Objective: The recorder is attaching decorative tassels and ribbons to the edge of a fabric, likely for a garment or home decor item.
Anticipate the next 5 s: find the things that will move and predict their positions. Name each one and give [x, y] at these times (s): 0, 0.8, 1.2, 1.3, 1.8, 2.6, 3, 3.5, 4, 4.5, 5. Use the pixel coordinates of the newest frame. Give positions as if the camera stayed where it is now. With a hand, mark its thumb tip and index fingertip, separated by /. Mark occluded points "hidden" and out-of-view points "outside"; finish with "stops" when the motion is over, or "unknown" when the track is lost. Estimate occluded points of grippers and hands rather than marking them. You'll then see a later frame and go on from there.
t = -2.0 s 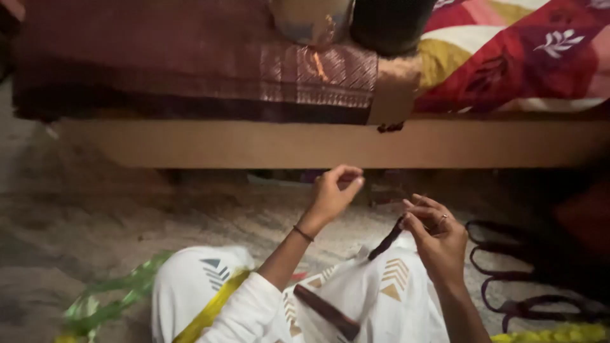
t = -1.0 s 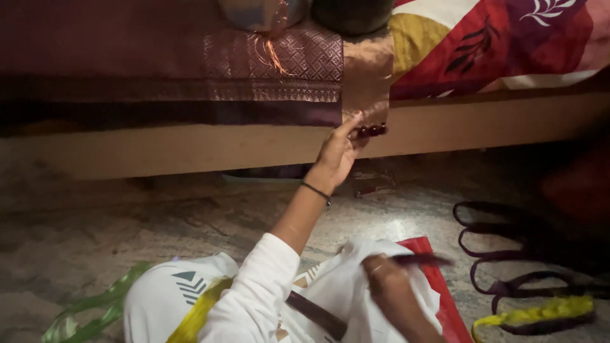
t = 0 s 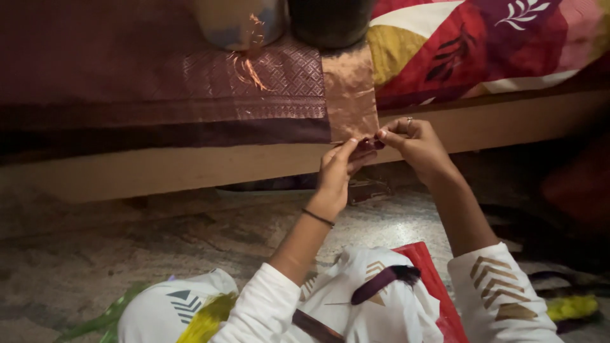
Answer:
black-handled scissors: hidden hidden hidden hidden outside [448, 183] [465, 176] [458, 170] [456, 170] [468, 185] [461, 175]
left hand: [354, 141]/[367, 140] [344, 137]/[367, 134] [337, 129]/[351, 122] [339, 131]/[349, 127] [380, 131]/[383, 129] [373, 142]/[374, 137] [368, 142]/[370, 142] stops
right hand: [382, 133]/[380, 134] [393, 139]/[391, 139] [396, 315]/[392, 303] outside/[391, 338] outside [484, 215]/[490, 190] [484, 212]/[485, 193] [480, 208]/[482, 168] [479, 209]/[468, 174] [490, 216]/[497, 187] [484, 207]/[487, 189]

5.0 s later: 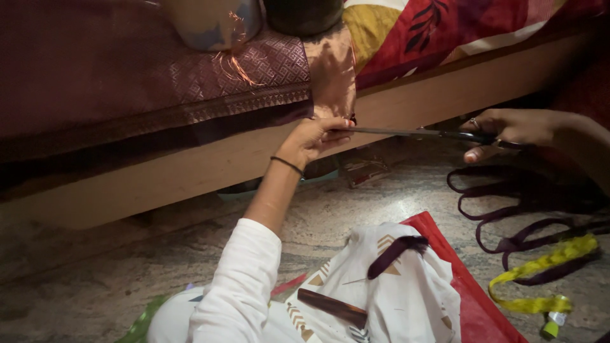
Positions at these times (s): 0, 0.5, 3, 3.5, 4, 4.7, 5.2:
dark purple thread bundle: [393, 252] [393, 252] [393, 252] [393, 252] [399, 259] [400, 259] [388, 224]
left hand: [344, 122]/[346, 122] [347, 121]/[348, 120] [347, 132]/[352, 127] [322, 121]/[337, 113] [350, 130]/[352, 128] [327, 131]/[330, 131] [333, 131]/[329, 145]

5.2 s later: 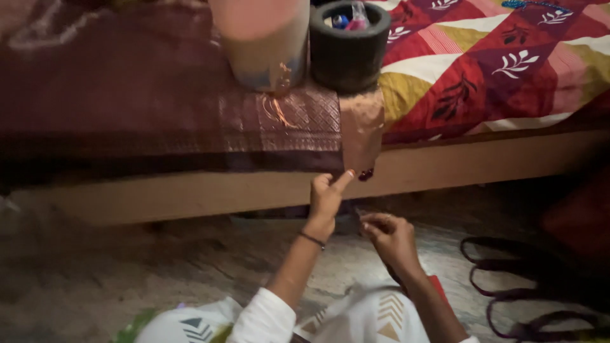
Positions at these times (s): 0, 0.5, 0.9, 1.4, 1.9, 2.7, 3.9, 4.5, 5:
dark purple thread bundle: [393, 272] [368, 214] [363, 218] [362, 217] [350, 221] [350, 215] [348, 213] stops
left hand: [351, 172]/[345, 184] [351, 171]/[338, 188] [349, 172]/[344, 186] [349, 174]/[344, 184] [344, 171]/[346, 182] [346, 173]/[340, 185] [348, 173]/[342, 181] [350, 159]/[360, 170] [348, 159]/[353, 165]
right hand: [369, 228]/[362, 220] [360, 188]/[359, 184] [359, 189]/[359, 185] [358, 188]/[357, 185] [357, 188]/[355, 186] [356, 187]/[356, 185] [357, 182]/[374, 162] [357, 175]/[351, 172] [356, 177]/[350, 177]

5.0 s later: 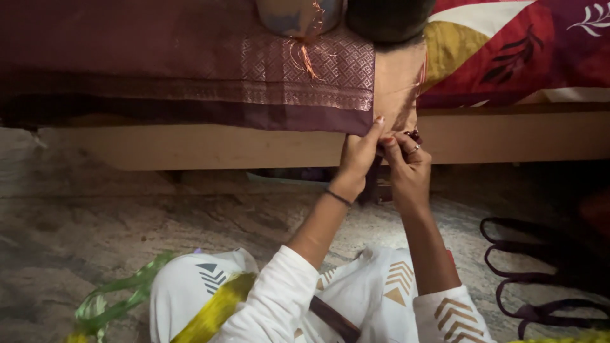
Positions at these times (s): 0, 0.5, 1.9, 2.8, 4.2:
dark purple thread bundle: [372, 176] [375, 160] [386, 173] [427, 82] [397, 197]
left hand: [380, 119]/[384, 127] [385, 148]/[386, 131] [384, 142]/[394, 148] [387, 143]/[398, 144] [380, 146]/[366, 151]
right hand: [388, 139]/[380, 138] [393, 139]/[390, 135] [414, 106]/[411, 105] outside [407, 267]/[404, 274]

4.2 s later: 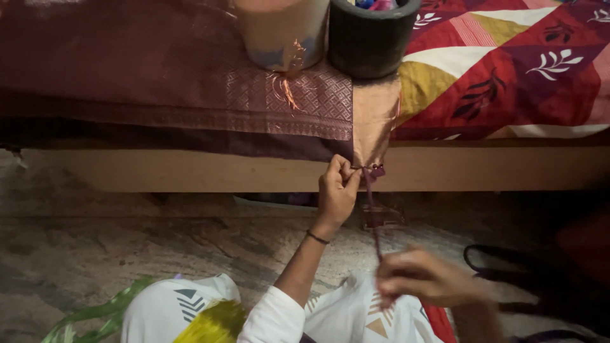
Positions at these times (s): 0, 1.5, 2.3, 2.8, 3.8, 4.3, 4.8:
dark purple thread bundle: [374, 217] [359, 190] [365, 184] [359, 193] [361, 187] [359, 194] [364, 182]
brown comb: [314, 332] [314, 332] [314, 332] [314, 332] [403, 192] [420, 169] [411, 193]
left hand: [359, 169]/[347, 173] [356, 156]/[362, 161] [365, 167]/[364, 164] [364, 153]/[370, 160] [363, 153]/[369, 155] [366, 154]/[370, 156] [373, 157]/[369, 170]
right hand: [382, 284]/[379, 290] [363, 168]/[355, 170] [367, 156]/[363, 157] [365, 165]/[358, 165] [402, 199]/[401, 184] [403, 174]/[387, 162] [405, 183]/[394, 173]

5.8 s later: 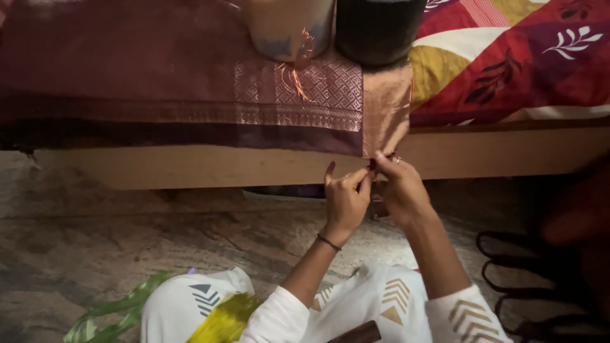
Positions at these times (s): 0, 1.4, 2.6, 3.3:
dark purple thread bundle: [373, 176] [371, 198] hidden hidden
right hand: [380, 155]/[374, 157] [376, 171]/[368, 173] [334, 109]/[334, 96] [336, 86]/[336, 84]

